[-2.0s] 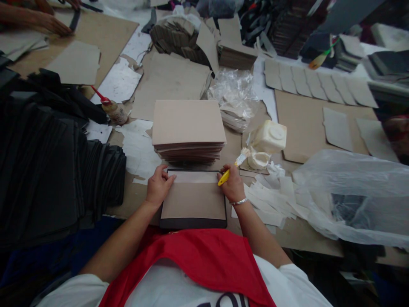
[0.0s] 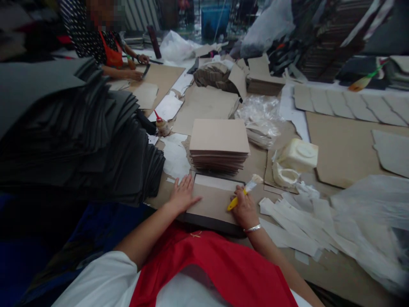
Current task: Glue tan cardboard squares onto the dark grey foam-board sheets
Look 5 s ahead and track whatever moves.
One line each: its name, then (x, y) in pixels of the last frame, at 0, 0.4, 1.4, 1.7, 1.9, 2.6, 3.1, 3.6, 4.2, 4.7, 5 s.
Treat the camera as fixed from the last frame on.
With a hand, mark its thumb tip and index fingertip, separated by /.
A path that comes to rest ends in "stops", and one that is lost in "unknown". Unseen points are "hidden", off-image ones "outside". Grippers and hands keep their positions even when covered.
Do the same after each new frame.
yellow-handled glue brush: (243, 194) (247, 199) (259, 217) (253, 204) (264, 204) (224, 179) (260, 232) (223, 127) (267, 111) (305, 182) (306, 187)
dark grey foam sheet: (35, 85) (13, 98) (221, 207) (217, 203) stops

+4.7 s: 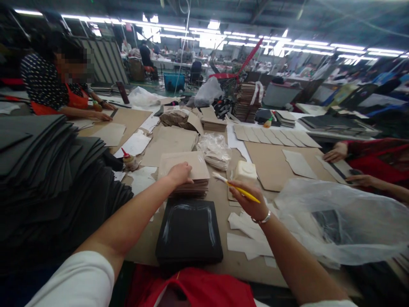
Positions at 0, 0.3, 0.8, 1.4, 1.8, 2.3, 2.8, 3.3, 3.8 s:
yellow-handled glue brush: (238, 188) (239, 192) (229, 189) (221, 223) (219, 223) (220, 224) (218, 224) (218, 221) (220, 211)
tan cardboard square: (183, 165) (183, 165) (191, 167) (190, 222) stops
left hand: (192, 182)/(188, 173) (184, 165)/(184, 164) (181, 190)/(177, 181) (164, 226)/(162, 236) (163, 224)/(160, 236) (165, 225)/(161, 237) (165, 225)/(161, 236) (164, 224)/(159, 235) (175, 218)/(171, 213)
right hand: (231, 190)/(227, 183) (233, 189)/(231, 186) (217, 189)/(221, 187) (213, 226)/(216, 224) (212, 226)/(214, 225) (213, 226)/(214, 225) (212, 226)/(213, 225) (210, 226)/(213, 224) (208, 216)/(211, 211)

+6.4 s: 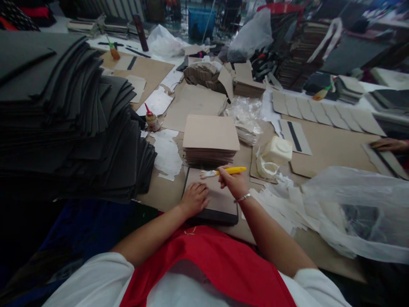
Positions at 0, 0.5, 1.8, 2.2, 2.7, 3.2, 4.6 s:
yellow-handled glue brush: (223, 171) (253, 180) (290, 208) (269, 189) (241, 176) (242, 176) (256, 202)
dark grey foam sheet: (32, 55) hidden hidden hidden hidden hidden outside
white paper strip: hidden hidden (261, 201) (234, 204) (211, 176) (212, 177) (214, 188)
left hand: (209, 200)/(210, 191) (208, 199)/(210, 191) (269, 210)/(264, 204) (236, 207)/(230, 208) (195, 169)/(192, 173) (197, 170)/(192, 173) unknown
right hand: (219, 168)/(218, 171) (251, 175)/(249, 179) (275, 205)/(283, 202) (254, 188)/(260, 186) (230, 177)/(234, 174) (231, 178)/(233, 174) (231, 207)/(240, 196)

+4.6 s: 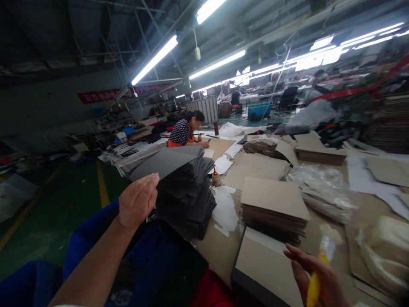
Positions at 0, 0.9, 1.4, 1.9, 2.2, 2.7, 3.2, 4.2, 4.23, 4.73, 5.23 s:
yellow-handled glue brush: (320, 271) (330, 277) (286, 240) (257, 250) (266, 231) (337, 289) (328, 208) (320, 202) (324, 206) (405, 265) (332, 233)
dark grey foam sheet: (167, 162) (268, 268) (271, 269) (272, 273) stops
tan cardboard square: (275, 197) (275, 197) (275, 197) (275, 197) (275, 197) (275, 197) (275, 197) (275, 197) (275, 197) (270, 195) (265, 169)
left hand: (155, 192)/(161, 180) outside/(280, 292) (250, 268)/(242, 244) outside/(276, 303) outside/(275, 301) outside/(282, 296) (289, 237)/(290, 224) (286, 217)/(283, 211) (285, 217)/(282, 211) (282, 209)/(280, 206) unknown
right hand: (290, 271)/(296, 256) (314, 274)/(320, 269) (279, 233)/(278, 237) (251, 246)/(253, 251) (260, 226)/(261, 230) (330, 281)/(330, 288) (323, 206)/(321, 204) (312, 200)/(313, 202) (315, 204)/(316, 206) (403, 253)/(387, 241) (317, 224)/(321, 227)

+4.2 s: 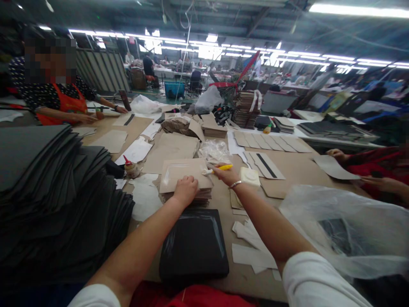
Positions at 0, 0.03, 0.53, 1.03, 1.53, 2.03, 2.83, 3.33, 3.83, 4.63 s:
yellow-handled glue brush: (218, 170) (220, 173) (254, 201) (226, 197) (233, 246) (225, 235) (226, 235) (224, 232) (218, 233) hidden
tan cardboard square: (186, 174) (186, 174) (186, 174) (176, 149) (199, 245) (193, 236) (192, 234) (192, 232) (191, 232) (193, 235)
right hand: (213, 170)/(214, 171) (215, 173)/(216, 174) (254, 195)/(247, 188) (217, 195)/(220, 194) (225, 244)/(228, 245) (217, 237)/(220, 237) (218, 235)/(221, 235) (215, 233)/(219, 234) (213, 234)/(217, 234) unknown

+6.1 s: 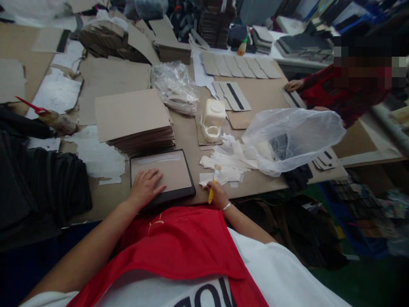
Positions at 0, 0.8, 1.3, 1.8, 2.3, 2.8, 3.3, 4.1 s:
yellow-handled glue brush: (213, 185) (210, 159) (186, 147) (185, 145) (186, 152) (178, 158) (159, 174) (160, 166)
white paper strip: (210, 179) (195, 187) (154, 157) (157, 157) (159, 157) (125, 166) stops
left hand: (164, 185)/(163, 175) (199, 178)/(195, 180) (135, 160)/(133, 164) (135, 158)/(134, 164) (148, 165)/(143, 153) unknown
right hand: (208, 186)/(207, 186) (195, 167)/(203, 159) (177, 149)/(182, 148) (175, 150)/(179, 146) (173, 155)/(176, 149) unknown

